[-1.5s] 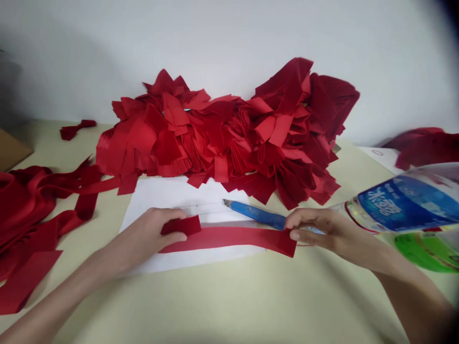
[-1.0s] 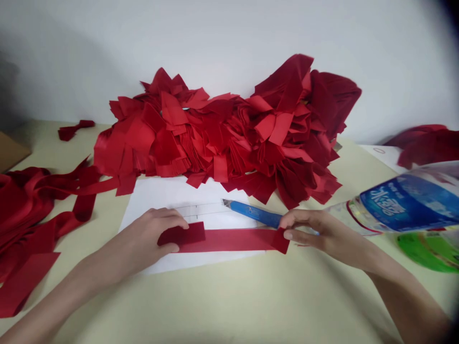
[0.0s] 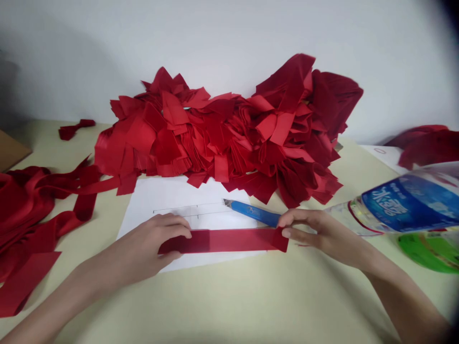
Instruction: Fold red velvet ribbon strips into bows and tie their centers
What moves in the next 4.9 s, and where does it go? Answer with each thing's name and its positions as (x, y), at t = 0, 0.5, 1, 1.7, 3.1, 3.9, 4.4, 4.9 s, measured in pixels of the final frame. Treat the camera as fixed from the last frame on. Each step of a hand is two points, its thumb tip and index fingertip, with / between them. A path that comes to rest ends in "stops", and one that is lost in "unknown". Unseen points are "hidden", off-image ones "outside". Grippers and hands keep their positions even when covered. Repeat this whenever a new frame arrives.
red velvet ribbon strip: (222, 240) (200, 245) (193, 245) (192, 245) (201, 243) (203, 244) (200, 243) (197, 242)
left hand: (181, 246)/(193, 243) (179, 246)/(194, 246) (177, 246)/(193, 238) (183, 245)/(197, 249) (190, 230)/(192, 233) (186, 239)/(197, 249) (175, 255)/(192, 256) (178, 277)/(195, 254)
right hand: (281, 229)/(280, 231) (209, 233)/(205, 237) (197, 232)/(196, 236) (199, 239)/(199, 244) (244, 252)/(239, 251) (249, 247)/(240, 243) (250, 252)/(239, 248) (251, 253)/(238, 249)

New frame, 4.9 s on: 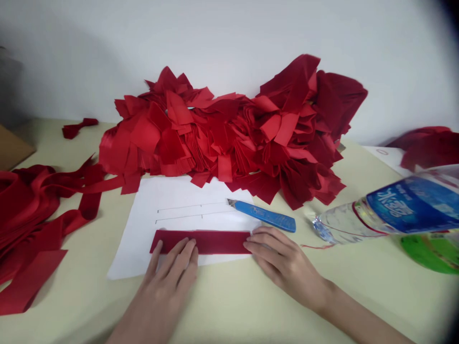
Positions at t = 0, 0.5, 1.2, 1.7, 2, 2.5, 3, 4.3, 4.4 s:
red velvet ribbon strip: (202, 242) (202, 242) (209, 243) (207, 248) (209, 250) (203, 246) (203, 248) (212, 249) (212, 239)
left hand: (183, 276)/(200, 254) (199, 290)/(200, 253) (195, 234)/(197, 246) (196, 236)/(195, 245) (202, 234)/(203, 246) (201, 234)/(210, 238) (202, 234)/(207, 240) (209, 237)/(209, 249) (203, 230)/(204, 239)
right hand: (256, 253)/(243, 248) (257, 257)/(249, 252) (257, 257)/(251, 258) (253, 252)/(250, 256) (219, 243)/(213, 238) (214, 234)/(208, 234) (213, 255)/(209, 244) (221, 240)/(218, 240) (228, 237)/(224, 233)

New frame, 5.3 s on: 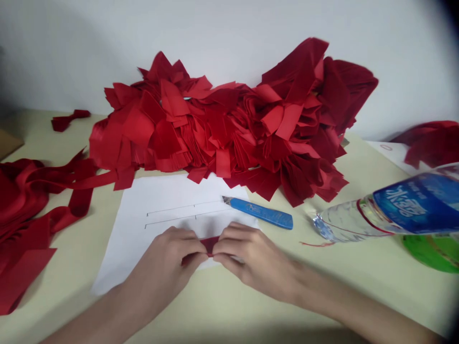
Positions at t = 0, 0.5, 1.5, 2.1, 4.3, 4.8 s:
red velvet ribbon strip: (209, 246) (207, 245) (206, 243) (206, 242) (205, 255) (206, 251)
left hand: (205, 250)/(207, 265) (199, 242)/(202, 254) (199, 237)/(199, 247) (196, 241)/(203, 247) unknown
right hand: (218, 255)/(216, 260) (218, 237)/(212, 244) (214, 235)/(211, 239) (217, 238)/(217, 243) (211, 250)/(213, 252) (214, 244)/(221, 247)

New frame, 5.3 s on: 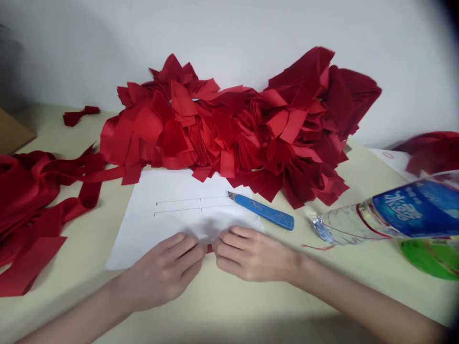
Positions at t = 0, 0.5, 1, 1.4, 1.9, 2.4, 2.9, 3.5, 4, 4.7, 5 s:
red velvet ribbon strip: (209, 248) (212, 249) (211, 247) (210, 244) (207, 245) (219, 228) stops
thin red thread: (318, 248) (318, 248) (318, 248) (318, 248) (318, 248) (318, 248) (318, 248) (318, 248) (337, 260) (311, 250) (308, 246)
left hand: (197, 260)/(203, 259) (200, 256)/(201, 262) (200, 255)/(201, 263) (200, 246)/(203, 257) (210, 240)/(208, 254) (220, 223)/(222, 235) (217, 222)/(219, 240) (216, 224)/(217, 241) (219, 226)/(221, 242) (220, 225)/(217, 241) (220, 224)/(218, 240)
right hand: (222, 255)/(224, 256) (224, 254)/(218, 248) (220, 247)/(223, 249) (216, 246)/(218, 245) (217, 240)/(224, 243) (251, 193)/(245, 183) (227, 220)/(219, 228) (348, 262)/(332, 253) (326, 262)/(318, 260) (225, 226)/(221, 232) (225, 225)/(228, 228)

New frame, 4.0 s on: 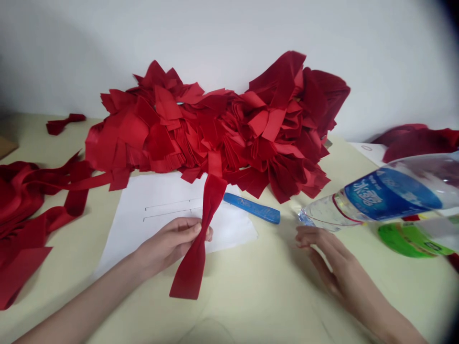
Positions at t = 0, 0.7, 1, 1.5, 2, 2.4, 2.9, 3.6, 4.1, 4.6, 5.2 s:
red velvet ribbon strip: (204, 227) (204, 225) (203, 226) (204, 228) (198, 222) (197, 221) (200, 224) (203, 230) (206, 233) (208, 239) (201, 231)
thin red thread: (308, 245) (278, 235) (275, 231) (273, 230) (274, 227) (276, 227) (279, 228) (271, 230) (274, 232) (276, 230) (290, 232)
left hand: (205, 223)/(206, 238) (205, 222)/(203, 237) (205, 221)/(204, 236) (206, 223)/(201, 241) (198, 216)/(209, 221) (198, 217)/(207, 218) (201, 219)/(208, 225) (205, 226)/(210, 230) (207, 230)/(207, 241) (213, 243)/(214, 242) (203, 224)/(207, 231)
right hand: (306, 249)/(300, 248) (209, 222)/(206, 229) (208, 221)/(211, 224) (206, 223)/(212, 225) (213, 216)/(216, 219) (213, 218)/(216, 216) (213, 221)/(215, 230) (207, 227)/(219, 237) (213, 232)/(221, 238) (213, 237)/(222, 241) (207, 226)/(216, 235)

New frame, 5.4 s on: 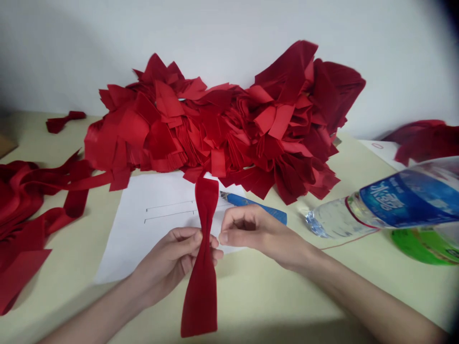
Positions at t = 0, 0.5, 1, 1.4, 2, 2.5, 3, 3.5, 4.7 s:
red velvet ribbon strip: (206, 238) (209, 278) (217, 270) (217, 280) (212, 267) (212, 250) (263, 327) (213, 257) (211, 331)
thin red thread: (323, 248) (325, 244) (312, 248) (314, 245) (294, 251) (314, 252) (310, 244) (313, 253) (303, 258)
left hand: (207, 230)/(212, 244) (219, 276)/(218, 288) (220, 274)/(224, 282) (219, 272)/(223, 280) (208, 263)/(218, 274) (214, 241)/(213, 260) outside/(227, 343) (216, 251)/(215, 261) (220, 317)/(216, 331)
right hand: (217, 237)/(224, 244) (224, 260)/(220, 258) (226, 278)/(221, 295) (227, 279)/(224, 283) (204, 266)/(203, 280) (236, 278)/(239, 281) (225, 297)/(225, 294) (235, 276)/(239, 289) (228, 313)/(222, 325)

